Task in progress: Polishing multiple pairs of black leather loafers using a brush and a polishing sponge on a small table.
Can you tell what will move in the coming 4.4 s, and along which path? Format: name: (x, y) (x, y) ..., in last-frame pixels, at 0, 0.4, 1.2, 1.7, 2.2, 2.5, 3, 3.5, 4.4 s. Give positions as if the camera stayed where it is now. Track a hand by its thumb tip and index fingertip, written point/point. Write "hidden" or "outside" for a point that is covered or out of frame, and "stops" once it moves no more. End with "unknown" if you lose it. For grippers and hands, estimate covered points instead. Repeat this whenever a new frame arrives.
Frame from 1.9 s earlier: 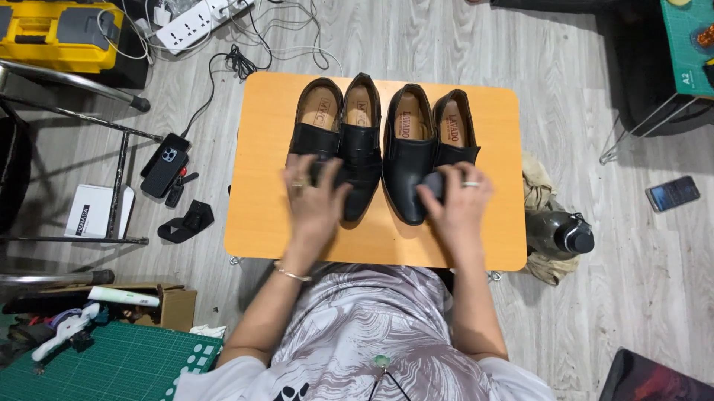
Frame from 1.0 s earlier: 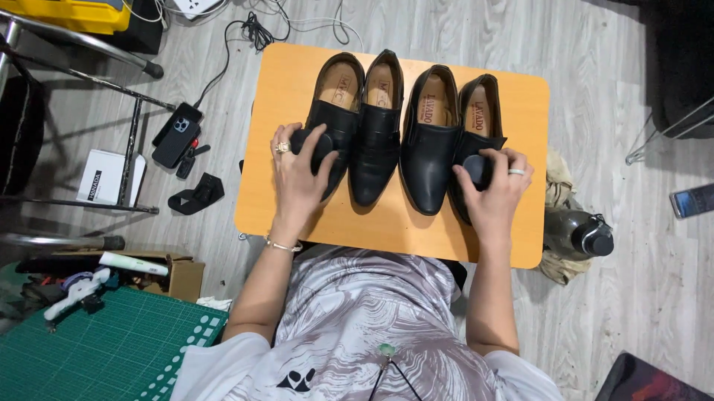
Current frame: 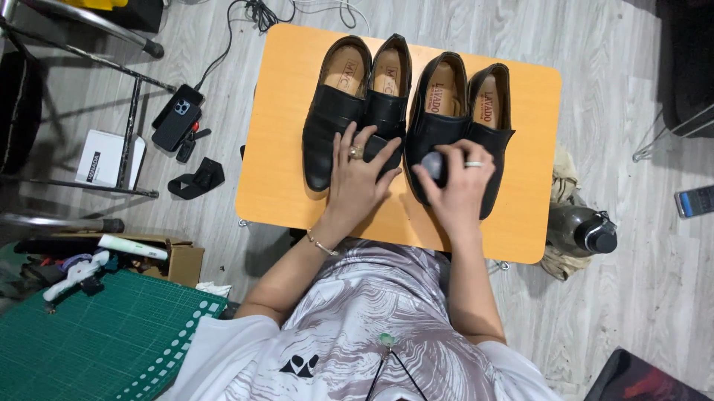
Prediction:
black oval shoe brush: (377, 149) (385, 153) (356, 144) (365, 148) (367, 156) (298, 137) (306, 141) (354, 149) (363, 153)
black oval shoe brush: (440, 167) (434, 163) (465, 161) (440, 159) (439, 164) (459, 166) (473, 165) (435, 161) (433, 163)
black loafer with banded upper: (335, 109) (335, 109) (335, 109) (336, 111) (323, 107) (319, 106) (333, 113) stops
left hand: (394, 168)/(393, 137) (403, 173)/(402, 137) (383, 165)/(382, 127) (389, 161)/(381, 126) (388, 171)/(367, 129) (322, 147)/(292, 117) (321, 145)/(307, 124) (371, 164)/(363, 130) (379, 169)/(374, 133)
right hand: (424, 167)/(448, 151) (426, 162)/(436, 149) (467, 165)/(463, 149) (444, 163)/(444, 144) (443, 164)/(444, 147) (439, 172)/(460, 149) (460, 164)/(477, 148) (417, 166)/(436, 145) (414, 166)/(437, 146)

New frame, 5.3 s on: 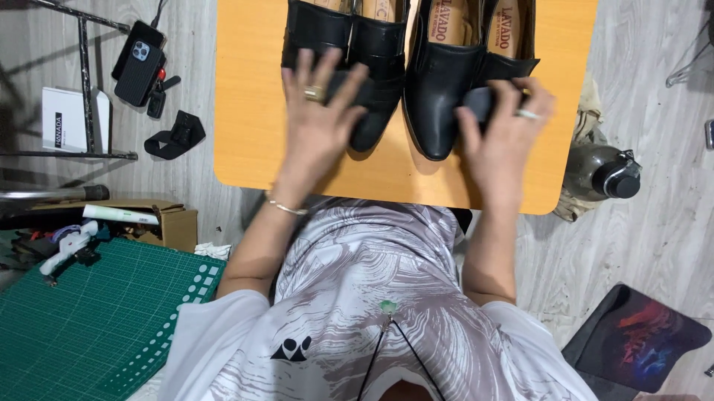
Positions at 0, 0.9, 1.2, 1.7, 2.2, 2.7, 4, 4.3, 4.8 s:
black oval shoe brush: (340, 87) (316, 76) (321, 76) (336, 76) (319, 78) (348, 83) (374, 88) (310, 64) (357, 81)
black oval shoe brush: (486, 105) (504, 109) (496, 106) (485, 100) (519, 102) (490, 92) (470, 103) (523, 98) (478, 106)
left hand: (365, 107)/(365, 68) (345, 98)/(339, 56) (349, 96)/(346, 56) (358, 100)/(369, 66) (338, 101)/(334, 59) (361, 111)/(369, 73) (389, 110)/(392, 84) (322, 93)/(326, 60) (363, 101)/(370, 68)
right hand: (459, 112)/(488, 86) (478, 110)/(507, 89) (465, 110)/(501, 88) (458, 106)/(495, 77) (484, 134)/(517, 98) (459, 130)/(478, 92) (466, 123)/(473, 102) (527, 121)/(537, 97) (476, 120)/(480, 99)

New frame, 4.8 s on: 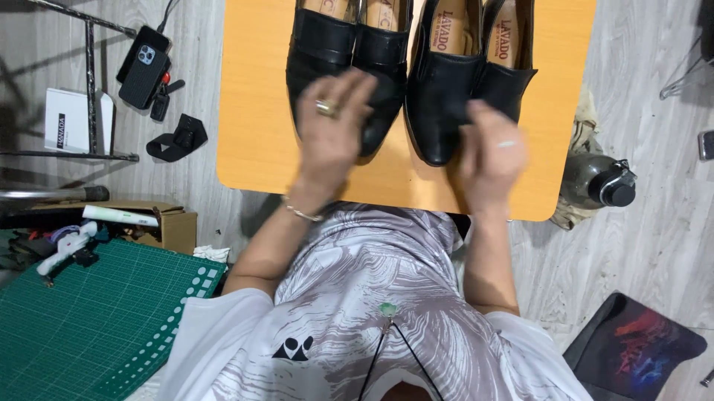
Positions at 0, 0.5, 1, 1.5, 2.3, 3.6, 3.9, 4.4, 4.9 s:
black oval shoe brush: (355, 91) (272, 70) (278, 63) (280, 111) (311, 71) hidden (387, 95) (374, 126) (346, 82)
black oval shoe brush: (473, 116) (524, 108) (515, 104) (496, 153) (500, 94) (458, 67) (435, 114) (435, 134) (437, 122)
left hand: (361, 111)/(367, 79) (261, 79)/(258, 57) (275, 81)/(272, 52) (286, 132)/(281, 104) (310, 90)/(309, 48) unknown
right hand: (471, 130)/(474, 109) (530, 116)/(540, 104) (511, 124)/(526, 113) (489, 173)/(500, 154) (498, 109)/(497, 81) (460, 80)/(452, 53) (442, 134)/(431, 103) (446, 153)/(432, 124) (441, 145)/(436, 107)

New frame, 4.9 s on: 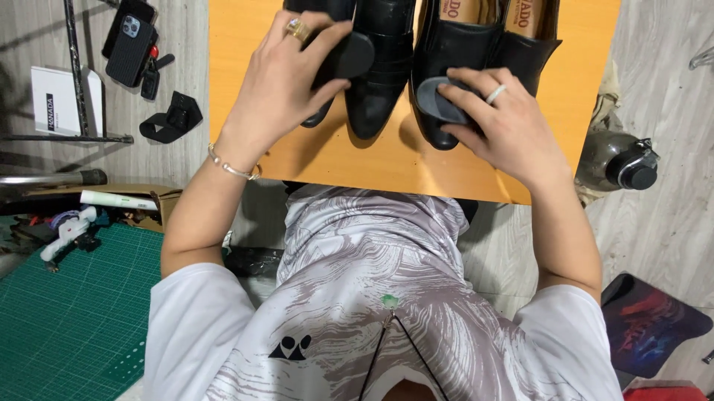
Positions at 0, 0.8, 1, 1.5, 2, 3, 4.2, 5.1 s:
black oval shoe brush: (343, 56) (275, 25) (287, 30) (299, 37) (290, 57) (286, 76) (282, 85) (309, 93)
black oval shoe brush: (446, 100) (591, 73) (582, 80) (593, 75) (593, 89) (560, 71) (476, 39) (438, 124)
plain black Lavado loafer: (454, 50) (454, 50) (454, 50) (454, 50) (454, 50) (454, 50) (452, 68) (461, 94)
left hand: (340, 82)/(346, 26) (274, 36)/outside (284, 36)/(280, 3) (300, 39)/(292, 3) (291, 55)/(287, 23) (304, 77)/(281, 40) (294, 86)/(278, 54) (329, 98)/(299, 60)
right hand: (450, 126)/(445, 83) (591, 84)/(620, 39) (576, 89)/(584, 60) (592, 79)/(604, 47) (594, 92)/(602, 69) (547, 77)/(590, 50) (471, 67)/(494, 18) (422, 144)/(441, 86)

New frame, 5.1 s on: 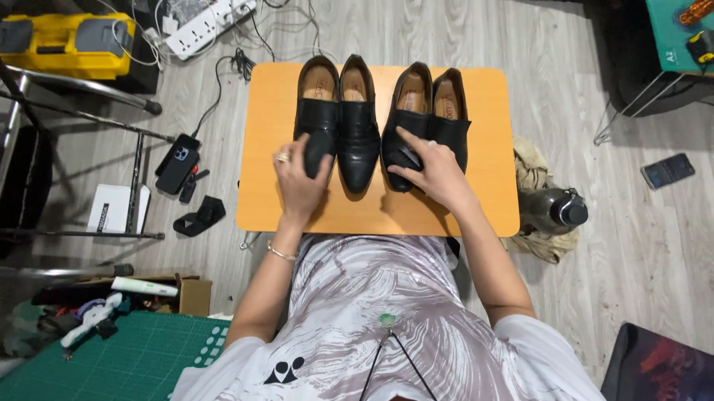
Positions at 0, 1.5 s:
black oval shoe brush: (316, 153) (271, 155)
black oval shoe brush: (404, 163) (486, 163)
left hand: (329, 158)/(309, 137) (338, 254)/(333, 235)
right hand: (395, 172)/(397, 132) (463, 274)/(455, 266)

